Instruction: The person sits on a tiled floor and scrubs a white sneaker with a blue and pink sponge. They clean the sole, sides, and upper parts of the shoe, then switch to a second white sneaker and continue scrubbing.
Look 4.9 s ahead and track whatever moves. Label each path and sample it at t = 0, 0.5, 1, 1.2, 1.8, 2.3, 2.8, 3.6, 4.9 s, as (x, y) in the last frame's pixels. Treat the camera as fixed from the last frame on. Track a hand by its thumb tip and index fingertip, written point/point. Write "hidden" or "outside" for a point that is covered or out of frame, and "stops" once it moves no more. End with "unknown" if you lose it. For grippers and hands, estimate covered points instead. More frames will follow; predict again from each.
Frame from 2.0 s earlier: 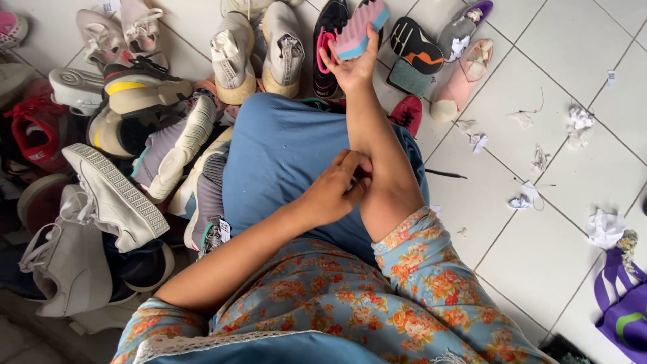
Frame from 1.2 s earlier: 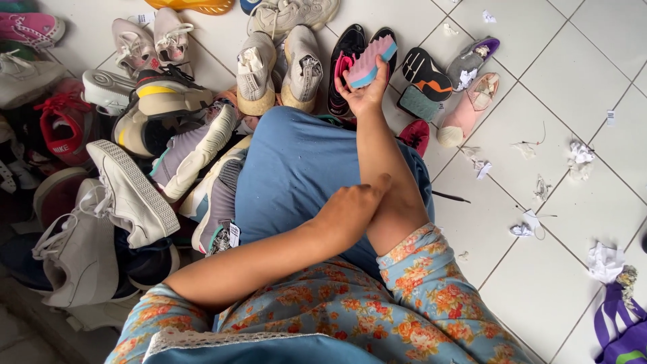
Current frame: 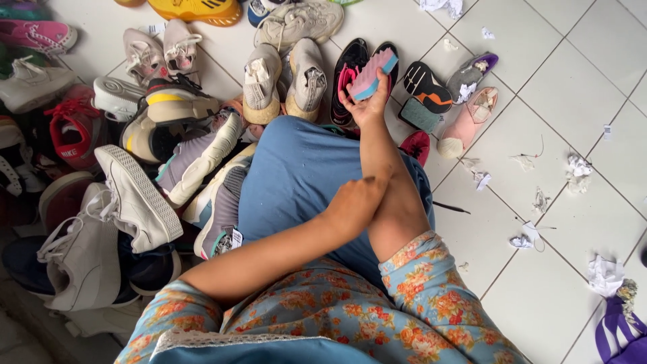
blue and pink sponge: (373, 74) (369, 76) (369, 76) (369, 80) (369, 79) (368, 79) (289, 89) (281, 92) (304, 210)
white knit sneaker with printed paper stuffing: (306, 81) (306, 81) (306, 81) (306, 81) (306, 81) (306, 81) (306, 81) (302, 69) (347, 175)
white knit sneaker with white paper stuffing: (262, 84) (262, 84) (262, 84) (262, 84) (262, 84) (262, 84) (254, 77) (252, 73) (305, 163)
left hand: (364, 195)/(385, 176) (366, 181)/(379, 167) (369, 196)/(382, 186) (365, 186)/(379, 167) (365, 191)/(375, 176) (352, 188)/(355, 162) (291, 99)/(285, 92) (268, 92)/(271, 90) (295, 193)/(294, 197)
right hand: (378, 71)/(363, 77) (374, 68)/(363, 81) (372, 69)/(361, 82) (373, 69)/(361, 82) (373, 69)/(362, 81) (369, 71)/(360, 84) (280, 89)/(295, 76) (275, 96)/(295, 84) (303, 227)/(316, 191)

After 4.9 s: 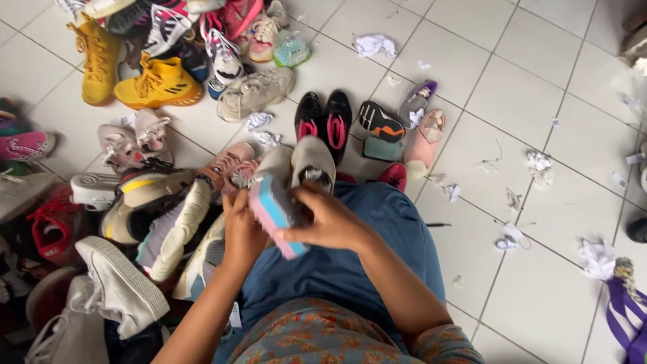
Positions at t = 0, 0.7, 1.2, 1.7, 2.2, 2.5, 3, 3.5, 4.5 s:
blue and pink sponge: (276, 215) (349, 195) (365, 157) (337, 147) (313, 142) (311, 133) (312, 144) (329, 131) (313, 146)
white knit sneaker with printed paper stuffing: (312, 174) (338, 186) (337, 195) (303, 188) (294, 172) stops
white knit sneaker with white paper stuffing: (271, 174) (279, 154) (286, 157) (273, 146) (268, 143) (268, 141) stops
left hand: (268, 205)/(268, 209) (307, 217)/(296, 206) (298, 200)/(296, 199) (249, 182)/(250, 185) (257, 175)/(254, 177) (274, 192)/(263, 178) (270, 183)/(264, 175) stops
right hand: (278, 231)/(284, 196) (361, 212)/(348, 179) (361, 173)/(369, 146) (339, 168)/(342, 136) (318, 157)/(317, 128) (316, 152)/(315, 121) (319, 160)/(320, 131) (331, 149)/(334, 120) (318, 158)/(319, 130)

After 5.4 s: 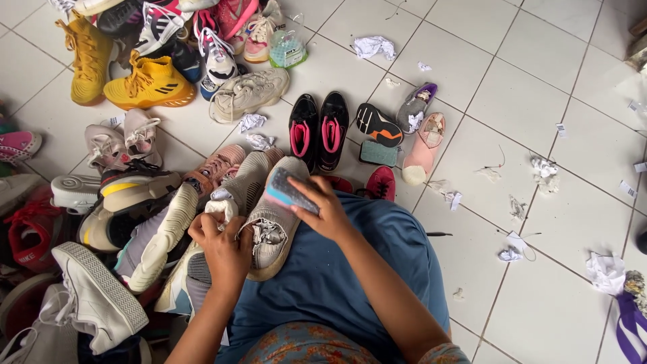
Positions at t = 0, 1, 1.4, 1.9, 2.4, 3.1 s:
blue and pink sponge: (290, 191) (297, 188) (291, 191) (295, 185) (301, 182) (294, 187)
right hand: (294, 206)/(292, 179) (301, 202)/(301, 175) (295, 208)/(294, 181) (300, 200)/(301, 173) (305, 200)/(305, 172) (298, 203)/(298, 175)

